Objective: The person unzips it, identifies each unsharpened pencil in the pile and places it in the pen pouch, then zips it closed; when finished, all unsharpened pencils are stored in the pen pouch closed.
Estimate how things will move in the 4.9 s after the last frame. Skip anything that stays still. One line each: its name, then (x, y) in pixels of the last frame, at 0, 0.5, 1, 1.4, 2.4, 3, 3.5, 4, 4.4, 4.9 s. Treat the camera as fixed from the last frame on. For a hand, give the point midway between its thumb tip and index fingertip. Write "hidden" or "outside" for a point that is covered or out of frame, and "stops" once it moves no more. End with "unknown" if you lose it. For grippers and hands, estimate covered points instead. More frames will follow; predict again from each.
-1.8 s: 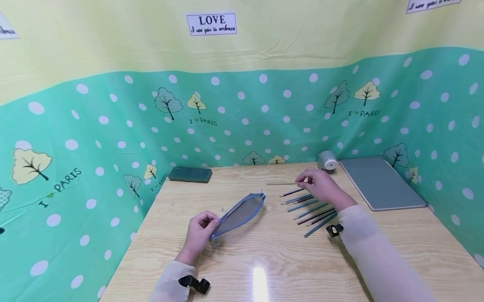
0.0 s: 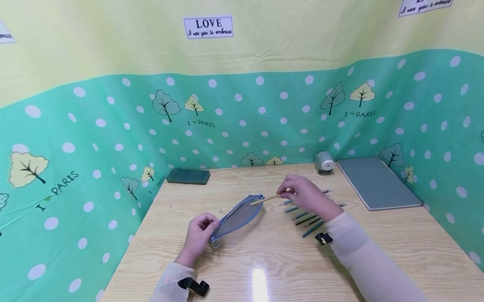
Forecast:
yellow unsharpened pencil: (270, 198) (264, 206) (256, 214) (253, 217) (248, 221) (245, 221) (243, 222) (241, 222) stops
right hand: (278, 197) (272, 202) (263, 209) (258, 213) (251, 219) (247, 218) (248, 218) (246, 218) stops

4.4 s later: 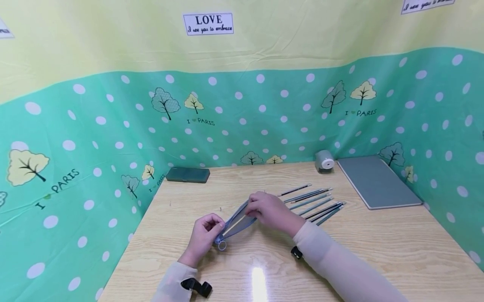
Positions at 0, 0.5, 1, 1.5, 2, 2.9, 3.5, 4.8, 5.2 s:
yellow unsharpened pencil: (239, 221) (239, 222) (239, 222) (239, 212) (239, 212) (238, 210) stops
right hand: (245, 217) (244, 219) (244, 219) (244, 219) (247, 216) (265, 199) (284, 194) (309, 182) (312, 182)

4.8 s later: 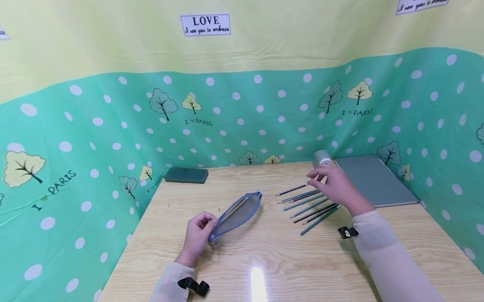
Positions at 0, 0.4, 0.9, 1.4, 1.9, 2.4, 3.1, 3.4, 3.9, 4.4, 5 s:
teal unsharpened pencil: (302, 202) (302, 202) (302, 202) (302, 202) (302, 202) (302, 202) (307, 201) (307, 201) (306, 201) (305, 198) (292, 200)
right hand: (307, 181) (310, 181) (312, 187) (312, 194) (312, 197) (312, 199) (311, 200) (311, 201) (311, 200) (309, 198) (295, 199)

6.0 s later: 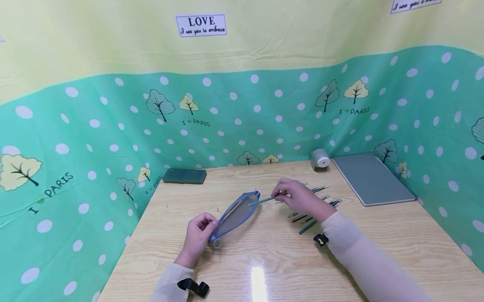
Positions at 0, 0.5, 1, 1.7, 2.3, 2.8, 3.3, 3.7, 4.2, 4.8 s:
teal unsharpened pencil: (268, 199) (261, 205) (251, 211) (239, 218) (235, 222) stops
right hand: (272, 200) (263, 204) (253, 208) (244, 212) (240, 216) (236, 217) stops

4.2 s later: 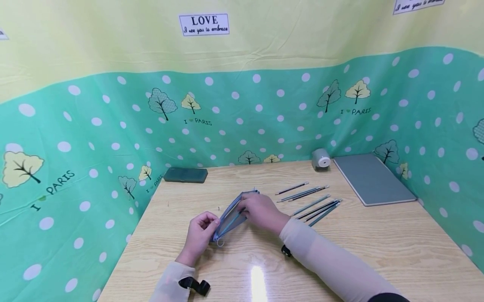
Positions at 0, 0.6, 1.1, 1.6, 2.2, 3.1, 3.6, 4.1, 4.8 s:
right hand: (238, 216) (237, 217) (237, 216) (244, 210) (264, 203) (297, 196) (310, 202) (317, 213) (315, 208)

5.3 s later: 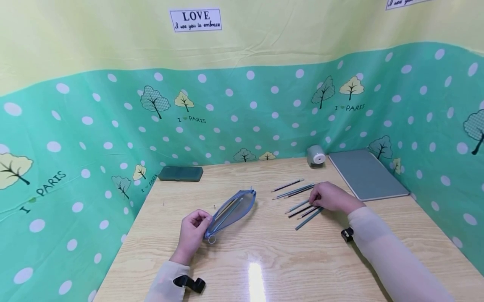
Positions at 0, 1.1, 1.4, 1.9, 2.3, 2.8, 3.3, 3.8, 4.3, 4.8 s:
black unsharpened pencil: (306, 209) (301, 205) (299, 201) (296, 196) (292, 196) (283, 199) (274, 203) (263, 207) (247, 210) (241, 214)
right hand: (311, 205) (308, 203) (307, 200) (303, 196) (296, 197) (287, 199) (277, 202) (266, 205) (252, 207) (244, 209)

